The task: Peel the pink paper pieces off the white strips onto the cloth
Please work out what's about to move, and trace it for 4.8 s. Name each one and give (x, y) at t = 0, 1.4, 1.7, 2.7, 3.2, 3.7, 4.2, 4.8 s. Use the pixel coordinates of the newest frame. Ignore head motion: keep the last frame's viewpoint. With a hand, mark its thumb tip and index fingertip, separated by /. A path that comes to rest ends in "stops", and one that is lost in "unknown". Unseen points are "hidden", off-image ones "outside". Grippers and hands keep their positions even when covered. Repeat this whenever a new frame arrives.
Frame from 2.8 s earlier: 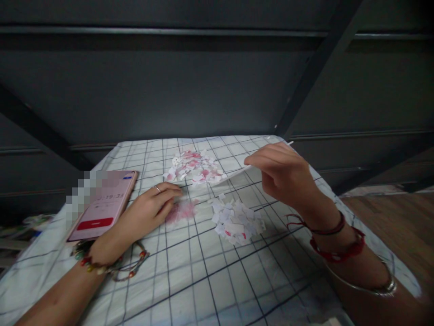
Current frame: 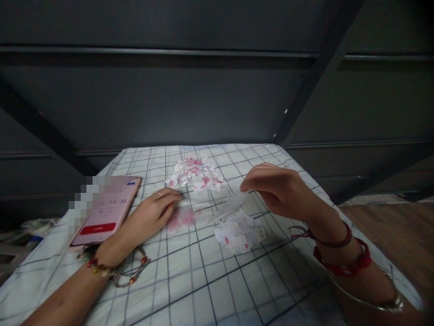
left hand: (175, 204)/(184, 202) (174, 226)/(189, 228) (162, 210)/(178, 210) (170, 204)/(183, 207) (171, 203)/(184, 205) stops
right hand: (261, 184)/(242, 197) (316, 215)/(282, 213) (285, 212)/(274, 217) (247, 179)/(231, 183) (246, 181)/(226, 180) (246, 184)/(226, 184) (243, 187)/(223, 185) (243, 183)/(222, 181)

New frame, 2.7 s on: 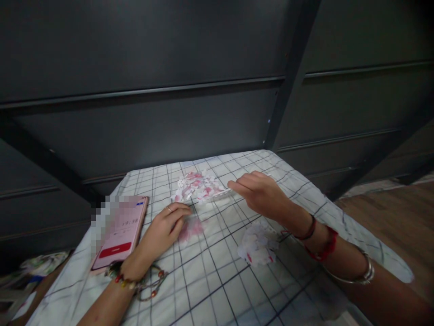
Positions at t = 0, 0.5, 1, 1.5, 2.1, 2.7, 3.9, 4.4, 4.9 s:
right hand: (243, 184)/(231, 189) (242, 186)/(226, 188) (243, 189)/(227, 191) (241, 191)/(224, 193) (240, 189)/(223, 189) (243, 188)/(229, 189) (225, 196)/(220, 199) (237, 187)/(228, 196) (258, 177)/(243, 181)

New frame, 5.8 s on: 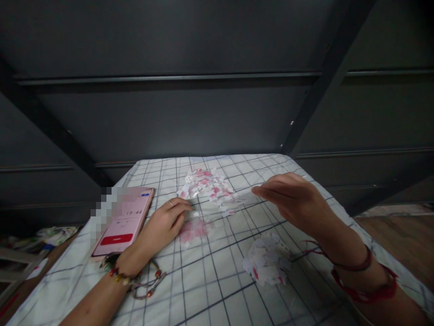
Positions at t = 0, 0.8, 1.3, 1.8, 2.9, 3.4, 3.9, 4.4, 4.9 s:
small white paper scrap: (228, 212) (230, 221) (234, 225) (244, 235) (244, 235) (244, 235) (244, 235) hidden hidden
right hand: (268, 190)/(252, 195) (274, 194)/(257, 200) (275, 193)/(261, 201) (289, 185)/(274, 192) (287, 189)/(269, 192) (289, 189)/(271, 192) (288, 190)/(270, 195) (290, 192)/(280, 196) (281, 195)/(266, 198)

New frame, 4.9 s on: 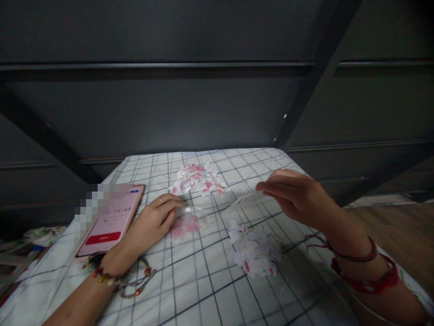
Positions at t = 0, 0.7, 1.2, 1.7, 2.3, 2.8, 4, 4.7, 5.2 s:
right hand: (271, 188)/(256, 192) (271, 188)/(260, 194) (260, 193)/(245, 198) (248, 201)/(235, 207) (270, 187)/(252, 189) (270, 187)/(253, 193) (270, 187)/(253, 193) (264, 189)/(249, 192) (249, 200)/(235, 205)

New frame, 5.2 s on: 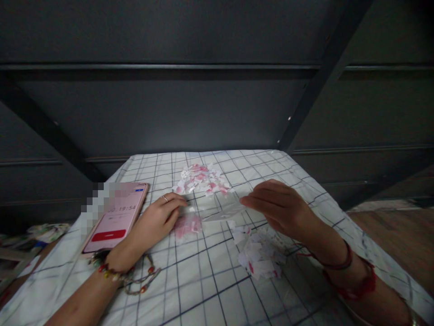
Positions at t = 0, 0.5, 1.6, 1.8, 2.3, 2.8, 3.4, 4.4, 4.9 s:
right hand: (256, 200)/(242, 205) (282, 181)/(266, 184) (271, 192)/(254, 197) (270, 194)/(256, 197) (264, 197)/(251, 203) (275, 183)/(261, 185) (278, 185)/(264, 187) (275, 192)/(266, 202) (263, 188)/(245, 192)

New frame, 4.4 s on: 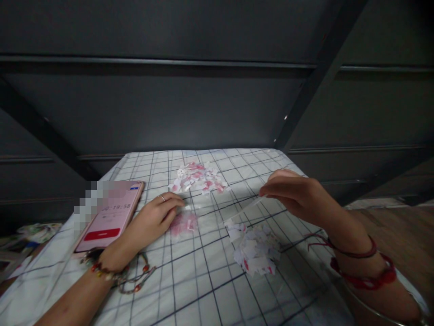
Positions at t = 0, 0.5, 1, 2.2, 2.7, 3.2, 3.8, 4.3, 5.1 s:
right hand: (270, 190)/(261, 200) (258, 186)/(240, 190) (252, 189)/(234, 193) (266, 179)/(252, 182) (266, 181)/(252, 184) (267, 181)/(254, 184) (271, 179)/(259, 185) (273, 179)/(258, 182) (275, 181)/(260, 186)

